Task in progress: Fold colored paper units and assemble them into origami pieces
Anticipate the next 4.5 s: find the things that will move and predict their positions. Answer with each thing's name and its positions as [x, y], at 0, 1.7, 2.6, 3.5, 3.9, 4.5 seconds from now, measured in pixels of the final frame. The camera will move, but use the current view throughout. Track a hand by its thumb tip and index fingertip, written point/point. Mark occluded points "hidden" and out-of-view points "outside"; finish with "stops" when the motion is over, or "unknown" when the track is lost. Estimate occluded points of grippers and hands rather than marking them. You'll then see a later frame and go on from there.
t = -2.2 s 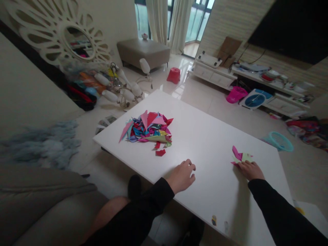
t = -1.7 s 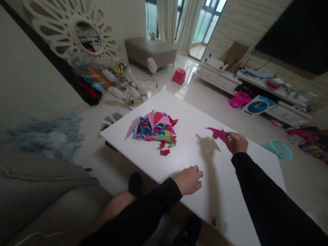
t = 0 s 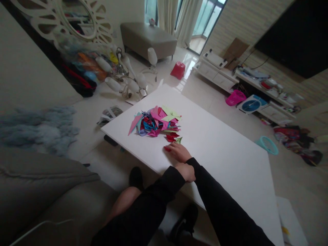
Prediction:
small red origami piece: [168, 148] [225, 173] [223, 175] [219, 176] [217, 175] [216, 173]
left hand: [192, 179]/[189, 176] [172, 147]/[169, 145] [226, 173]/[220, 169] [224, 181]/[220, 175] [223, 178]/[220, 175] [217, 176]/[216, 172]
right hand: [170, 151]/[166, 148] [225, 177]/[227, 175] [224, 184]/[230, 175] [221, 178]/[220, 179] [219, 175]/[219, 179] [219, 175]/[218, 175]

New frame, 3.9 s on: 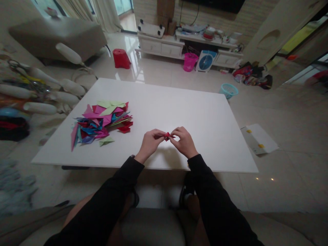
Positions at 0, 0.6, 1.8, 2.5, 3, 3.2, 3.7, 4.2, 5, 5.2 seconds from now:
small red origami piece: [167, 137] [165, 136] [164, 137] [164, 136] [168, 138] [162, 142] [158, 146] stops
small green origami piece: [106, 141] [106, 141] [106, 141] [106, 141] [106, 141] [106, 141] hidden hidden [154, 132] [160, 134]
left hand: [169, 137]/[168, 135] [166, 137]/[166, 135] [165, 138]/[165, 135] [164, 138]/[165, 135] [159, 137]/[160, 134] [153, 138]/[155, 136] [121, 140]/[114, 138] [126, 138]/[122, 142] [152, 131]/[156, 132] [156, 134]/[160, 134]
right hand: [169, 136]/[169, 139] [168, 136]/[167, 137] [169, 137]/[168, 138] [168, 136]/[167, 138] [171, 138]/[171, 139] [164, 141]/[165, 143] [161, 144]/[162, 143] [168, 144]/[166, 143] [165, 137]/[165, 137] [165, 135]/[166, 136]

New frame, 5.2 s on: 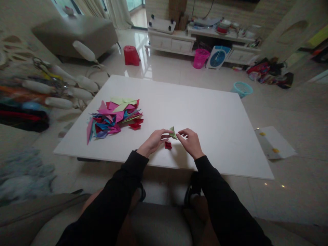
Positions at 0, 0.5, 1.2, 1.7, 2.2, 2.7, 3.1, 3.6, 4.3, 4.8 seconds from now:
small green origami piece: [173, 133] [176, 136] [173, 144] [174, 145] stops
small red origami piece: [135, 126] [135, 126] [135, 126] [135, 126] [154, 127] [177, 127] [181, 131] [181, 135] [183, 142] [181, 144]
left hand: [168, 132]/[172, 133] [170, 132]/[172, 133] [163, 132]/[165, 133] [148, 132]/[145, 130] unknown
right hand: [177, 134]/[178, 135] [178, 136]/[179, 139] [174, 144]/[176, 146] [176, 142]/[178, 143] [183, 138]/[183, 140] [183, 131]/[182, 132] [181, 132]/[181, 134] [182, 135]/[182, 138] [184, 141]/[185, 143] [183, 143]/[184, 142]

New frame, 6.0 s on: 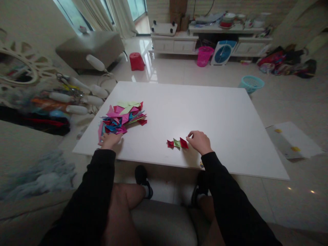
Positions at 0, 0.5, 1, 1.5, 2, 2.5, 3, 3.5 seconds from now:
small purple origami piece: hidden [144, 136] [168, 134] [171, 135] [171, 138] stops
left hand: [125, 131]/[114, 135] [147, 135]/[144, 141] [166, 135]/[166, 137] [171, 137]/[170, 139] [161, 134]/[160, 132] [137, 137]/[133, 136] [127, 134]/[119, 133] [125, 132]/[119, 130]

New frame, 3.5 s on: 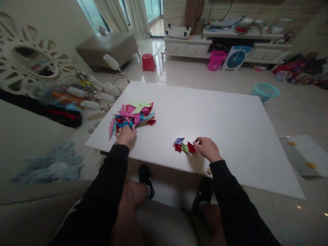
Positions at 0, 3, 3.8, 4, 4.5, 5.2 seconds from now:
small pink origami piece: hidden hidden [123, 121] [119, 119] [175, 132] [191, 147]
left hand: [135, 131]/[129, 128] [125, 127]/[124, 125] [127, 125]/[128, 124] [123, 121]/[124, 119] [176, 134]/[173, 131] [185, 150]/[189, 154]
right hand: [194, 143]/[195, 144] [193, 143]/[194, 144] [194, 142]/[195, 144] [195, 142]/[195, 144] [191, 138]/[191, 141] [189, 140]/[187, 139]

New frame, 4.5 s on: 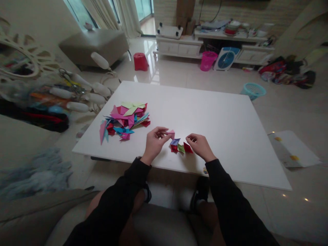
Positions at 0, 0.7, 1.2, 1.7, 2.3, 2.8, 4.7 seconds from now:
small pink origami piece: [171, 134] [187, 148] [182, 142] [183, 140] [182, 142] [188, 138] [182, 141]
left hand: [172, 136]/[168, 133] [181, 152]/[185, 155] [175, 142]/[178, 140] [182, 140]/[182, 137] [183, 145]/[184, 140] [173, 140]/[175, 136] unknown
right hand: [187, 139]/[186, 141] [185, 141]/[183, 140] [186, 141]/[186, 139] [185, 139]/[185, 138] [184, 142]/[184, 143] [191, 137]/[191, 139] [194, 138]/[194, 141]

